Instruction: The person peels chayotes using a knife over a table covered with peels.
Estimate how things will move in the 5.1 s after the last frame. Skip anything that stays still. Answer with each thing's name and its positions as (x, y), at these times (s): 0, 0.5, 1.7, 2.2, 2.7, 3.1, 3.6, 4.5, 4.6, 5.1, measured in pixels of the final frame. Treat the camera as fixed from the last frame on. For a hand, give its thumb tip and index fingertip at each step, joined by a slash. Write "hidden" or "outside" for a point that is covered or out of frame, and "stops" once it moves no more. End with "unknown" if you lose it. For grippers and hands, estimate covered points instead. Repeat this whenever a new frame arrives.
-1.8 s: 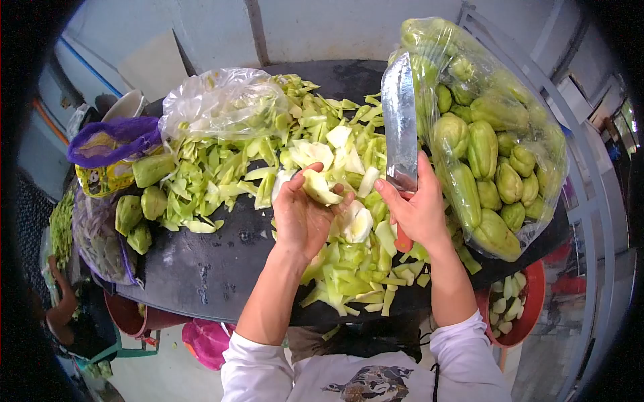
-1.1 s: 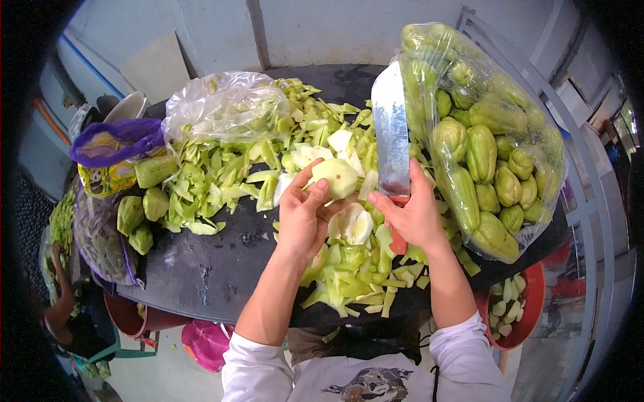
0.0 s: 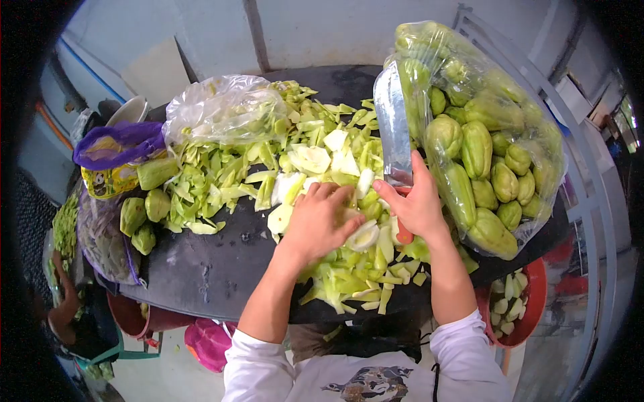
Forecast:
large knife with orange handle: (393, 139) (393, 137) (395, 135) (350, 165) (315, 207) (321, 203) (324, 202) (324, 197) (354, 156) (326, 181)
large whole chayote: (158, 173) (158, 173) (154, 161) (320, 183) (322, 185) (315, 191) (328, 198) (335, 215) (332, 217) (313, 207)
left hand: (356, 219)/(347, 186) (340, 202)/(329, 177) (167, 164)/(148, 149) (291, 149)/(321, 151) (307, 166)/(336, 178) (293, 167)/(323, 173) (300, 174)/(329, 177) (310, 188)/(332, 170) (317, 187)/(336, 163) (286, 167)/(322, 167)
right hand: (378, 182)/(393, 164) (381, 181)/(397, 164) (389, 180)/(401, 162) (383, 187)/(398, 184) (357, 200)/(372, 203) (363, 197)/(376, 196) (367, 195)/(380, 195) (379, 177)/(382, 182) (390, 174)/(393, 174) (369, 194)/(382, 192)

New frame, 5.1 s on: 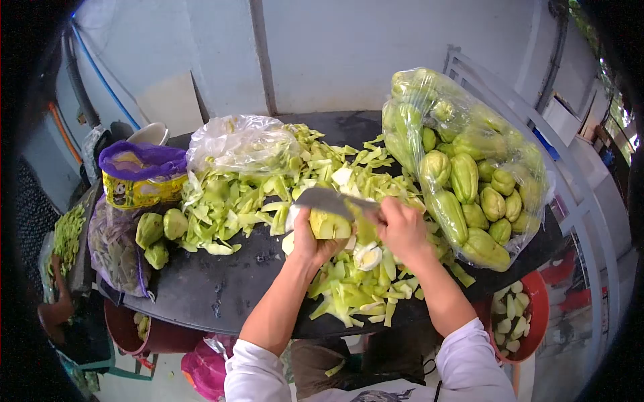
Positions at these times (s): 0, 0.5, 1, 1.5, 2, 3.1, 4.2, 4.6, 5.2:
large knife with orange handle: (337, 205) (321, 235) (337, 214) (327, 223) (364, 183) (332, 225) (348, 196) (363, 184) (320, 234)
large whole chayote: (330, 219) (329, 212) (326, 214) (333, 218) (333, 222) (323, 213) (334, 224) (315, 209) (319, 210)
left hand: (304, 193)/(334, 194) (308, 197)/(335, 201) (301, 195)/(324, 195) (310, 200)/(333, 200) (314, 198)/(340, 197) (302, 197)/(327, 194) (312, 199)/(336, 200) (290, 194)/(315, 188) (297, 202)/(322, 197)
right hand: (373, 216)/(384, 213) (354, 227)/(367, 227) (368, 214)/(378, 215) (368, 217)/(374, 218) (396, 203)/(397, 200) (368, 221)/(376, 220) (385, 205)/(388, 204) (392, 204)/(395, 199) (358, 224)/(368, 225)

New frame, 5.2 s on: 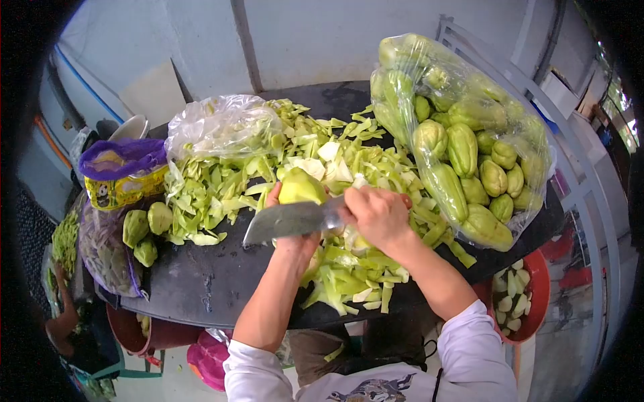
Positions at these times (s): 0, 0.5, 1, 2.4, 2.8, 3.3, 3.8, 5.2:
large knife with orange handle: (304, 218) (321, 200) (315, 201) (298, 224) (304, 213) (329, 178) (334, 173) (307, 211)
large whole chayote: (302, 191) (296, 193) (316, 203) (304, 194) (303, 191) (317, 208) (316, 209) (296, 187)
left hand: (277, 184)/(304, 177) (269, 181)/(296, 172) (281, 189)/(312, 178) (281, 185)/(310, 177) (280, 186)/(312, 173) (287, 192)/(318, 180) (287, 191)/(320, 178) (271, 181)/(298, 169)
right hand: (346, 205)/(356, 205) (360, 199)/(369, 198) (365, 198)/(366, 197) (343, 207)/(351, 206) (350, 201)/(359, 199) (368, 188)/(372, 186) (372, 185)/(374, 184) (346, 197)/(357, 198)

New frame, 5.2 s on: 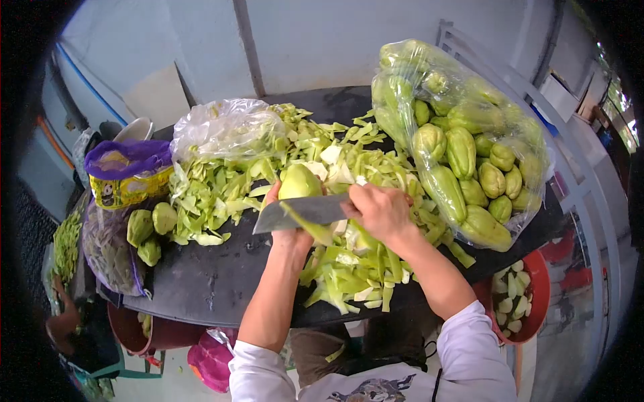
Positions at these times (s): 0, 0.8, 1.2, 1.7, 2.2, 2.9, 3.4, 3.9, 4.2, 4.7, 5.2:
large knife with orange handle: (310, 211) (320, 199) (327, 190) (338, 165) (315, 207) (310, 207) (342, 167) (340, 168) (334, 172) (304, 223) (329, 182)
large whole chayote: (300, 188) (300, 193) (308, 200) (313, 201) (301, 187) (313, 190) (320, 203) (313, 202) (307, 197) (313, 196) (315, 203)
left hand: (276, 182)/(302, 171) (274, 184)/(295, 174) (277, 188)/(299, 180) (284, 190)/(311, 179) (276, 183)/(301, 174) (288, 189)/(309, 180) (297, 188)/(327, 180) (287, 187)/(317, 176) (285, 181)/(307, 171) (289, 186)/(315, 178) (291, 187)/(318, 180)
right hand: (348, 198)/(359, 198) (360, 196)/(368, 196) (365, 192)/(372, 191) (377, 181)/(376, 178) (350, 199)/(361, 198) (353, 200)/(362, 199) (377, 178)/(383, 179) (382, 180)/(380, 176) (371, 185)/(376, 183) (350, 208)/(360, 208) (363, 192)/(372, 190)

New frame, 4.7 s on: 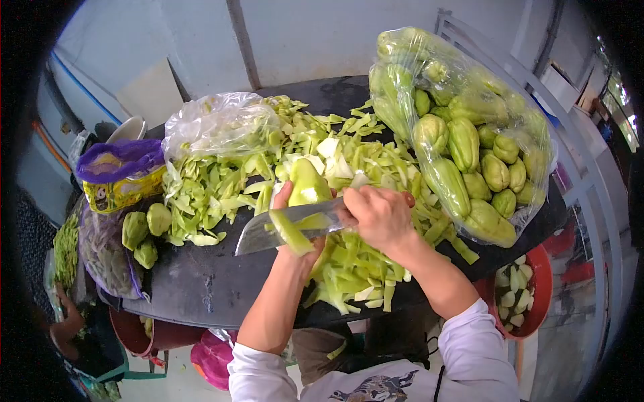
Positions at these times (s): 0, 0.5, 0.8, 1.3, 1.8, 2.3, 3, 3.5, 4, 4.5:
large knife with orange handle: (300, 222) (326, 177) (304, 220) (326, 181) (314, 199) (302, 217) (305, 207) (326, 171) (313, 208) (351, 149)
large whole chayote: (309, 193) (310, 201) (314, 190) (314, 205) (296, 184) (307, 188) (322, 201) (322, 206) (319, 198) (309, 198)
left hand: (283, 184)/(310, 174) (284, 185)/(313, 176) (282, 188)/(312, 180) (287, 188)/(320, 176) (269, 178)/(295, 170) (280, 183)/(308, 177) (289, 192)/(321, 184) (293, 191)/(324, 182) (285, 191)/(321, 181) (281, 185)/(316, 172)
right hand: (348, 205)/(359, 205) (362, 187)/(371, 186) (351, 200)/(361, 201) (370, 179)/(372, 179) (355, 195)/(364, 192) (343, 203)/(355, 201) (359, 194)/(361, 194) (372, 183)/(376, 181) (354, 201)/(370, 197) (388, 173)/(391, 169)

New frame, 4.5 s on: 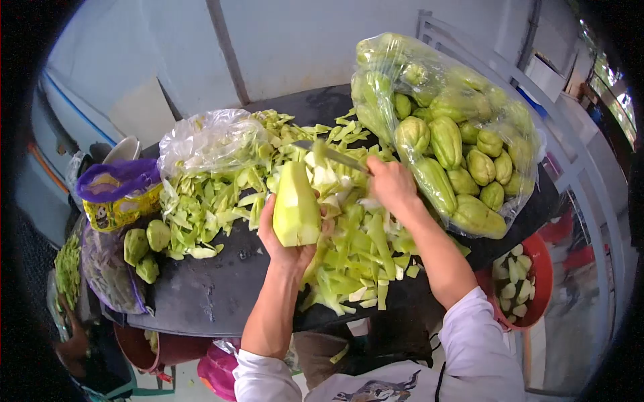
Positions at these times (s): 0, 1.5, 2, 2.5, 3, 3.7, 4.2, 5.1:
large knife with orange handle: (335, 157) (300, 204) (304, 189) (311, 190) (288, 240) (298, 209) (300, 211) (334, 163)
large whole chayote: (296, 205) (290, 203) (303, 211) (290, 208) (294, 205) (289, 202) (297, 204) (283, 202)
left hand: (269, 194)/(301, 180) (260, 203)/(289, 182) (274, 203)/(301, 188) (260, 192)/(283, 180) (272, 196)/(296, 183) (260, 200)/(287, 180) (268, 205)/(297, 183) (254, 194)/(286, 175)
right hand: (373, 177)/(375, 173) (341, 201)/(353, 197) (347, 198)/(352, 192) (345, 195)/(360, 189) (327, 216)/(338, 211) (341, 202)/(355, 199) (343, 204)/(358, 199) (373, 178)/(373, 173)

